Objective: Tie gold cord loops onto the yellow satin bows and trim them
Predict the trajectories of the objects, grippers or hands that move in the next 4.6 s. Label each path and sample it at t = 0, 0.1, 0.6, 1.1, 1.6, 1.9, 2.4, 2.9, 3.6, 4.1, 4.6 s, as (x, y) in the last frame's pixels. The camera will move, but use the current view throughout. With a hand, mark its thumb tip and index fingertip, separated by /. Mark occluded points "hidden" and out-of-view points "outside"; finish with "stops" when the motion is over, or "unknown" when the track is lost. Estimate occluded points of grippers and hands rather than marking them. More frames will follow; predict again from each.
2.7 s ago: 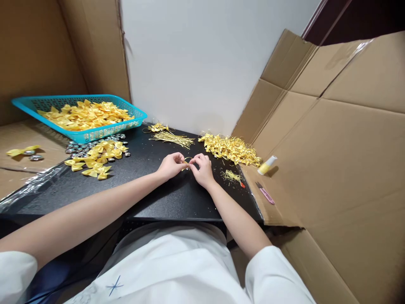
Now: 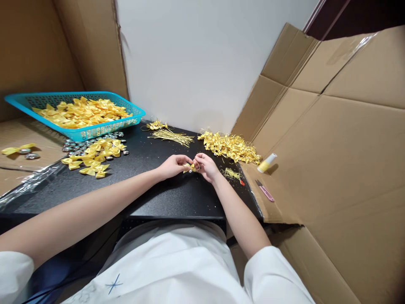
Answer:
right hand: (193, 156)/(197, 158) (192, 156)/(196, 159) (194, 155)/(197, 157) (199, 151)/(201, 153) (198, 151)/(201, 153) (197, 152)/(200, 154) (196, 152)/(199, 155) (191, 164)/(193, 165) (194, 170)/(193, 171) stops

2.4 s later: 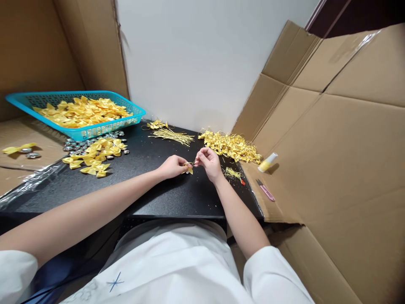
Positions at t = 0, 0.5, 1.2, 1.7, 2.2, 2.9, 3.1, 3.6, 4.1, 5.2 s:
gold cord: (192, 164) (190, 159) (191, 160) (191, 159) (191, 159) (191, 159) (191, 158) (190, 157) stops
left hand: (191, 169)/(191, 171) (188, 164)/(191, 163) stops
right hand: (197, 151)/(200, 154) (192, 163)/(193, 164) (195, 170)/(194, 170) (195, 170)/(194, 171) (195, 170)/(194, 171) (195, 170)/(194, 171) (194, 170)/(193, 171) (191, 169)/(192, 169) stops

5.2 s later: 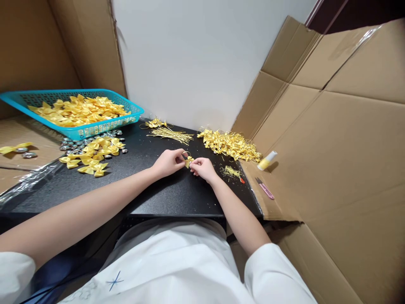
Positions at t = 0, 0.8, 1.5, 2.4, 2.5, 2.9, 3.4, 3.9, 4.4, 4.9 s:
left hand: (185, 163)/(186, 161) (185, 161)/(187, 150) (188, 160)/(187, 163) stops

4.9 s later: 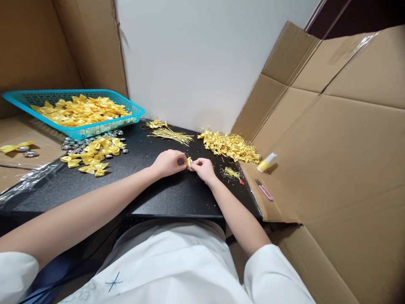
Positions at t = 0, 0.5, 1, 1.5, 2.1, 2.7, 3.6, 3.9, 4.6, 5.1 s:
left hand: (186, 164)/(185, 165) (186, 164)/(184, 166) (186, 163)/(184, 165) (187, 160)/(184, 163) (189, 156)/(184, 157) (190, 160)/(183, 158) (189, 160)/(186, 155) (189, 161)/(187, 157) (187, 160)/(183, 162) (188, 161)/(184, 164)

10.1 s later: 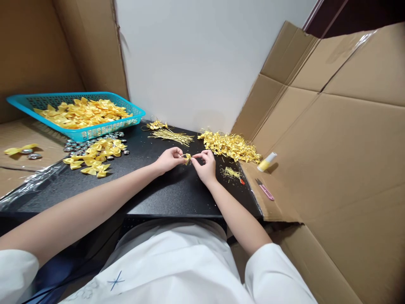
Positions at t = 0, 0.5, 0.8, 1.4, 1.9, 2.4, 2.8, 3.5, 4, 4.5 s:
yellow satin bow: (187, 158) (189, 158) (189, 159) (187, 160) (186, 161) (187, 162) (187, 163) (187, 166) stops
left hand: (190, 161)/(182, 156) (186, 162)/(184, 158) (186, 162)/(184, 160) (188, 163)/(181, 157) (189, 164)/(180, 158) (188, 164)/(180, 158) (188, 164)/(183, 160) (189, 168)/(190, 166) (191, 168)/(188, 169) (191, 168)/(188, 170)
right hand: (191, 159)/(191, 158) (189, 161)/(188, 162) (189, 161)/(189, 162) (193, 155)/(192, 158) (189, 154)/(193, 152) (202, 148)/(204, 148) stops

